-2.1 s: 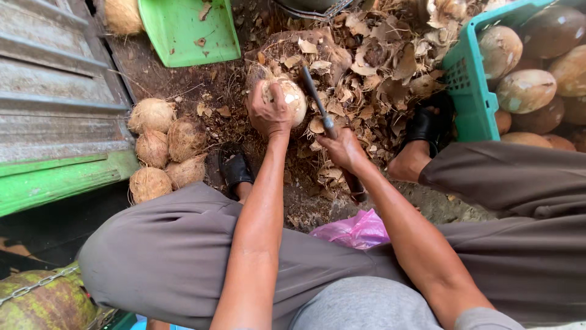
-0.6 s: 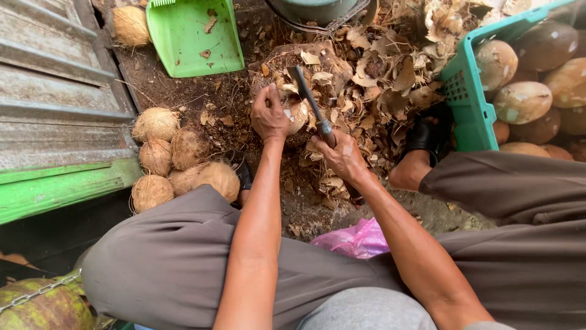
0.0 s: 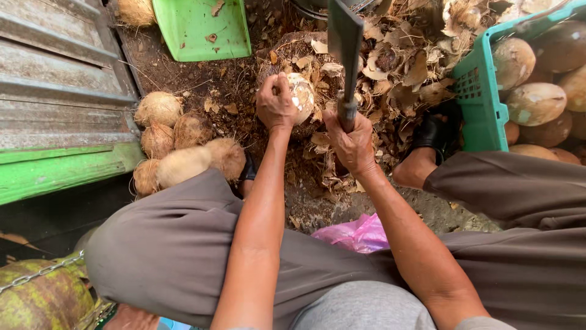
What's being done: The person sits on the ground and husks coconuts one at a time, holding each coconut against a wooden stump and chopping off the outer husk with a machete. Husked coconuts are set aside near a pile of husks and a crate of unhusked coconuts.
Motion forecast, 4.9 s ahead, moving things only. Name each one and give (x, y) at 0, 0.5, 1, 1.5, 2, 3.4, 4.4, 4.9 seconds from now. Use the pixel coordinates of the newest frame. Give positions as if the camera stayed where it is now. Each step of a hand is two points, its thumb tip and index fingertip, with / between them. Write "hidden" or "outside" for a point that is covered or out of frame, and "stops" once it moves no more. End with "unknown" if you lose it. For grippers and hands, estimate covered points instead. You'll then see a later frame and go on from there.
machete with dark handle: (347, 99) (325, 121) (325, 125) (338, 107) (334, 125) (335, 117) (339, 113) (329, 123)
right hand: (327, 119)/(331, 133) (317, 130)/(319, 143) (313, 138)/(323, 149) (328, 121)/(339, 134) (334, 135)/(327, 143) (324, 135)/(333, 142) (328, 119)/(333, 130) (320, 136)/(326, 145)

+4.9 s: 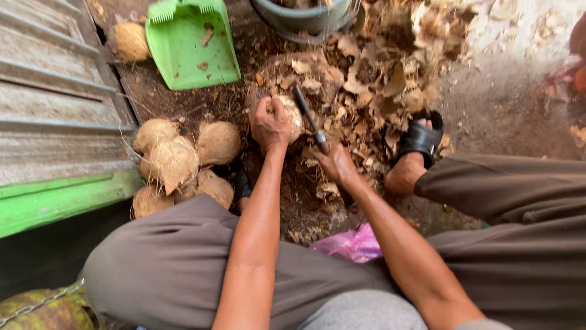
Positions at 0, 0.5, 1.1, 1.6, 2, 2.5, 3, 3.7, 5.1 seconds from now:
machete with dark handle: (320, 137) (321, 128) (318, 137) (325, 128) (316, 138) (329, 117) (319, 129) (334, 140) (325, 124)
left hand: (274, 97)/(276, 105) (268, 89)/(265, 105) (275, 96)/(272, 108) (279, 95)/(269, 103) (279, 98)/(270, 103) (260, 93)/(262, 103) (266, 99)/(263, 110) (280, 96)/(262, 99) (272, 97)/(270, 103)
right hand: (311, 149)/(319, 158) (315, 137)/(321, 150) (313, 145)/(323, 157) (317, 144)/(324, 149) (304, 151)/(317, 161) (319, 129)/(328, 140) (311, 139)/(323, 151) (331, 157)/(342, 156) (311, 137)/(316, 150)

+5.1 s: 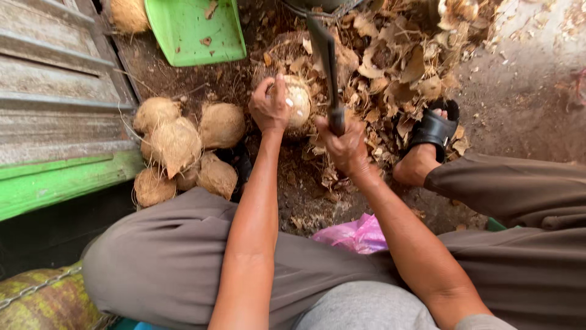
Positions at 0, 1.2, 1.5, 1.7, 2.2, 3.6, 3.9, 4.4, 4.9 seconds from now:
machete with dark handle: (336, 110) (327, 118) (337, 114) (332, 120) (329, 123) (325, 116) (329, 121) (332, 121) (332, 127)
right hand: (321, 124)/(324, 137) (317, 141)/(327, 149) (319, 130)/(328, 141) (320, 136)/(333, 149) (319, 140)/(330, 147) (317, 124)/(324, 136) (323, 133)/(328, 145) (323, 134)/(324, 140) (320, 137)/(329, 140)

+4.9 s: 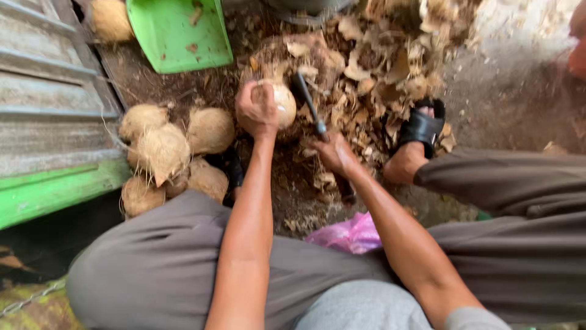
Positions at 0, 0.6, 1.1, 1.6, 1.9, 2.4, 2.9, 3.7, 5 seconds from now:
machete with dark handle: (320, 127) (331, 99) (313, 112) (322, 107) (315, 127) (321, 102) (313, 121) (310, 124) (309, 119)
left hand: (265, 80)/(263, 87) (269, 83)/(254, 83) (264, 85)/(257, 86) (264, 84)/(258, 87) (266, 85)/(259, 91) (261, 79)/(263, 83) (262, 82)/(266, 85) (264, 86)/(262, 88) (278, 86)/(250, 84)
right hand: (309, 137)/(318, 140) (318, 114)/(328, 125) (303, 129)/(311, 135) (308, 122)/(314, 134) (305, 138)/(317, 148) (310, 117)/(315, 126) (308, 131)/(307, 137) (300, 138)/(311, 148) (298, 137)/(309, 145)

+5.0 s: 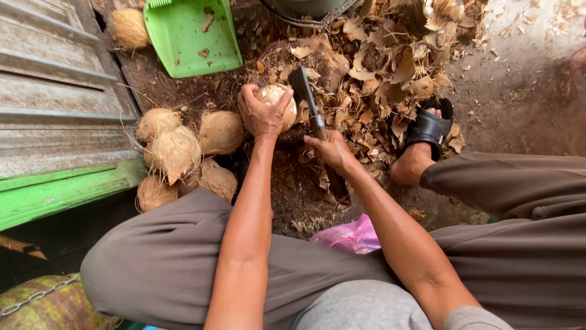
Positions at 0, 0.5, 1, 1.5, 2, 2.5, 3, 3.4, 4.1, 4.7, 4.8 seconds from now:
partly shelled coconut: (275, 107) (279, 110) (286, 107) stops
machete with dark handle: (317, 122) (326, 103) (324, 119) (326, 117) (323, 117) (327, 115) (332, 113) (332, 119) (326, 120) (333, 106) (329, 117)
left hand: (287, 90)/(260, 88) (277, 97)/(263, 90) (277, 90)/(277, 94) (283, 87)/(274, 86) (275, 81)/(276, 102) (277, 85)/(279, 104) (272, 86)/(278, 100) (278, 86)/(272, 93) (280, 83)/(272, 86) (278, 88)/(279, 95) (278, 87)/(280, 96)
right hand: (306, 140)/(317, 147) (314, 121)/(325, 128) (315, 132)/(325, 143) (315, 134)/(321, 143) (321, 128)/(330, 142) (321, 125)/(329, 138) (325, 128)/(335, 139) (327, 137)/(336, 144) (321, 132)/(328, 139) (321, 126)/(328, 135) (320, 131)/(322, 136)

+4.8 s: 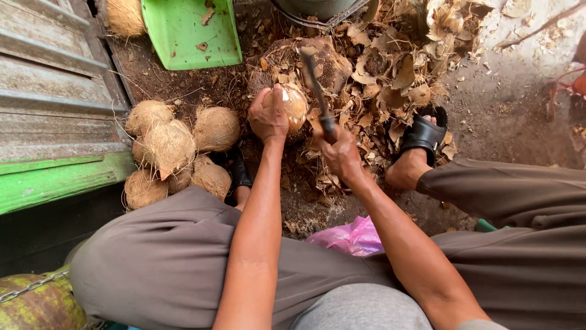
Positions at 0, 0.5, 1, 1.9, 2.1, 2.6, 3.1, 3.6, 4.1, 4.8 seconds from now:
machete with dark handle: (326, 120) (318, 129) (324, 126) (335, 111) (321, 125) (328, 124) (334, 113) (332, 116) (315, 135) (320, 130)
left hand: (275, 87)/(276, 97) (275, 86)/(276, 94) (273, 87)/(274, 95) (278, 85)/(275, 94) (277, 86)/(271, 89) (277, 85)/(274, 95) (276, 89)/(272, 94) (275, 88)/(272, 81) (273, 90)/(274, 102) (273, 90)/(270, 93)
right hand: (316, 134)/(318, 139) (317, 137)/(320, 145) (316, 142)/(322, 151) (327, 128)/(333, 132) (317, 134)/(321, 142) (315, 133)/(322, 146) (319, 130)/(325, 139) (316, 131)/(319, 141) (305, 139)/(313, 151) (308, 142)/(320, 153)

